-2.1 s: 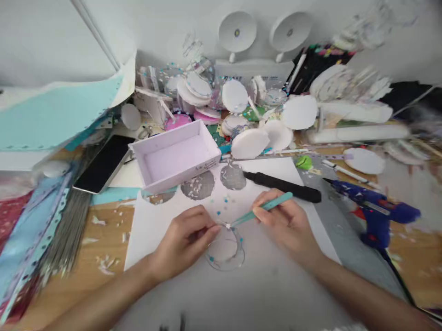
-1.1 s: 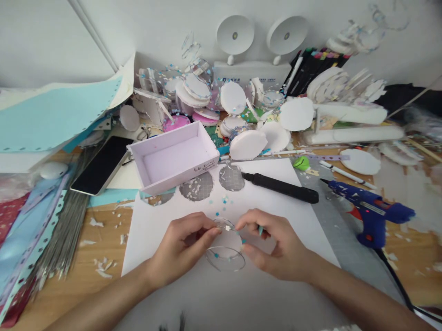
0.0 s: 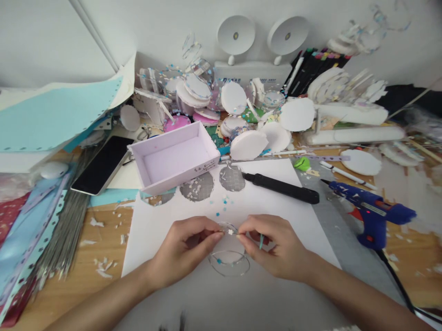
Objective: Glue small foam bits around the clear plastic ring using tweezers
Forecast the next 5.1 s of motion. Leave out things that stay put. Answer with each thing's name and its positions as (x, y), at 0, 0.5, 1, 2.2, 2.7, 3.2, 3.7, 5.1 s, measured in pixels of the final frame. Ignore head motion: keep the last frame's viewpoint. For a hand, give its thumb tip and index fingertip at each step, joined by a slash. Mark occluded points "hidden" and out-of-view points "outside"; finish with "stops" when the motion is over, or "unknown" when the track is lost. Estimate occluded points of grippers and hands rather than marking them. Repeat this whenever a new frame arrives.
teal tweezers: (261, 242) (256, 248) (253, 254) (290, 219) (264, 211) (263, 233) (271, 242) (268, 245)
clear coiled ring with foam bits: (229, 250) (229, 253) (230, 254) (219, 249) (221, 252) (221, 261) stops
left hand: (220, 236)/(223, 241) (221, 235)/(225, 241) (222, 235)/(226, 242) (215, 228)/(224, 227) (213, 231)/(225, 226) (208, 231)/(229, 228) (216, 229)/(226, 223) (216, 228)/(218, 231)
right hand: (241, 238)/(241, 242) (239, 243)/(236, 243) (239, 237)/(235, 240) (297, 200)/(261, 203) (253, 209)/(254, 208) (255, 237)/(259, 239) (261, 240)/(266, 248) (255, 250)/(244, 247)

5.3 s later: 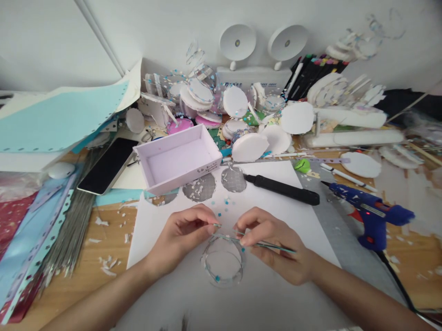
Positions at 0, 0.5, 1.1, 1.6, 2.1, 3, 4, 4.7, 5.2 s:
teal tweezers: (268, 245) (272, 218) (264, 231) (256, 237) (253, 244) (273, 239) (277, 238) (273, 251) (277, 219)
left hand: (216, 225)/(219, 227) (213, 219)/(220, 220) (212, 223)/(222, 223) (216, 228)/(219, 230) (215, 226)/(214, 230) (223, 236)/(226, 234) (227, 238)/(241, 259) (219, 238)/(229, 247) (161, 229)/(168, 221)
right hand: (254, 249)/(242, 247) (273, 222)/(266, 219) (258, 240)/(255, 238) (252, 244)/(247, 247) (250, 252)/(239, 254) (267, 247)/(261, 251) (267, 247)/(266, 251) (262, 256)/(252, 261) (272, 218)/(265, 217)

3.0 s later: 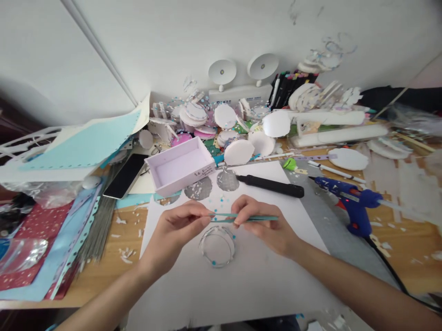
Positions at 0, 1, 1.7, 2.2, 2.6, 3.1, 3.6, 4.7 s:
teal tweezers: (247, 218) (250, 217) (247, 226) (253, 204) (252, 201) (239, 211) (237, 212) (246, 209)
left hand: (210, 218)/(212, 216) (213, 220)/(224, 235) (209, 222)/(217, 229) (166, 218)/(171, 212) (156, 214)/(158, 217) (174, 204)/(189, 208) (193, 196)/(201, 197) (213, 212)/(216, 218)
right hand: (243, 224)/(237, 226) (244, 225)/(241, 226) (241, 233)/(228, 231) (250, 204)/(243, 203) (242, 201)/(246, 201) (232, 213)/(235, 212) (231, 213)/(234, 215) (240, 209)/(246, 210)

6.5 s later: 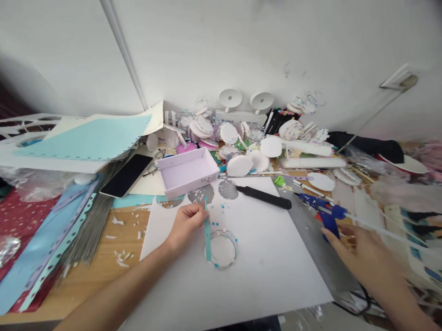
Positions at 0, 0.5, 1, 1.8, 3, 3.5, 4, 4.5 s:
teal tweezers: (207, 233) (206, 236) (210, 250) (212, 251) (211, 253) (206, 247) (205, 243) (208, 236)
blue hot glue gun: (326, 212) (355, 196) (267, 212) (263, 212) (277, 192) (327, 210) (326, 214) (326, 214)
small blue foam bit: hidden (209, 202) (218, 217) (222, 222) (220, 220) (214, 210) (212, 207) (217, 211)
left hand: (207, 213)/(198, 226) (210, 217)/(197, 228) (215, 234)/(199, 235) (215, 239)/(202, 239) (215, 237)/(200, 238) (213, 225)/(198, 234) (211, 219)/(199, 231) (209, 212)/(197, 223)
right hand: (322, 227)/(332, 229) (330, 205)/(340, 207) (258, 215)/(263, 216) (254, 217)/(258, 211) (268, 200)/(275, 198) (318, 216)/(329, 214) unknown

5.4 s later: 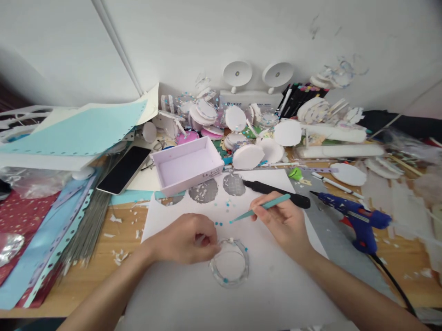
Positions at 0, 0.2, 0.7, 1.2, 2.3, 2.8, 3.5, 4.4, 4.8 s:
teal tweezers: (262, 207) (262, 210) (258, 217) (259, 218) (258, 217) (258, 217) (255, 219) (252, 217) (245, 217)
clear coiled ring with foam bits: (229, 262) (230, 263) (232, 260) (231, 261) (231, 258) (230, 258) (229, 260) (229, 260) (232, 272)
small blue foam bit: (231, 222) (233, 228) (230, 235) (229, 235) (228, 236) (229, 236) (228, 237) (227, 236) (231, 244)
right hand: (258, 208)/(257, 208) (257, 211)/(257, 212) (253, 218)/(254, 218) (253, 220)/(253, 220) (251, 220)/(251, 216) (253, 220)/(251, 217) (250, 220)/(250, 218) (247, 216)/(248, 218) (242, 214)/(245, 218)

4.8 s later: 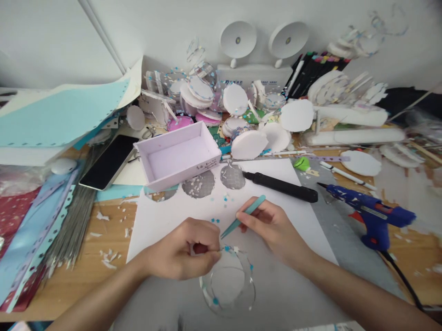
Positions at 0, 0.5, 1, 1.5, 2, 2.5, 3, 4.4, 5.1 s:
teal tweezers: (244, 216) (275, 195) (268, 226) (265, 232) (261, 226) (262, 227) (254, 242) (254, 249) (286, 223)
clear coiled ring with foam bits: (228, 280) (230, 250) (229, 252) (227, 253) (225, 258) (224, 256) (225, 257) (229, 246) (228, 251)
small blue foam bit: (227, 248) (224, 228) (222, 227) (222, 229) (223, 231) (223, 232) (225, 232) (228, 226) (224, 224)
left hand: (217, 254)/(199, 262) (220, 233)/(204, 249) (216, 234)/(202, 248) (216, 235)/(202, 247) (215, 237)/(201, 249) (217, 236)/(202, 249) (217, 237)/(204, 251) (216, 230)/(209, 247) (214, 232)/(204, 246)
right hand: (241, 213)/(243, 217) (262, 202)/(260, 210) (244, 231)/(244, 222) (243, 236)/(243, 232) (241, 236)/(242, 240) (240, 240)/(246, 244) (242, 245)/(240, 241) (246, 243)/(245, 250) (262, 216)/(254, 221)

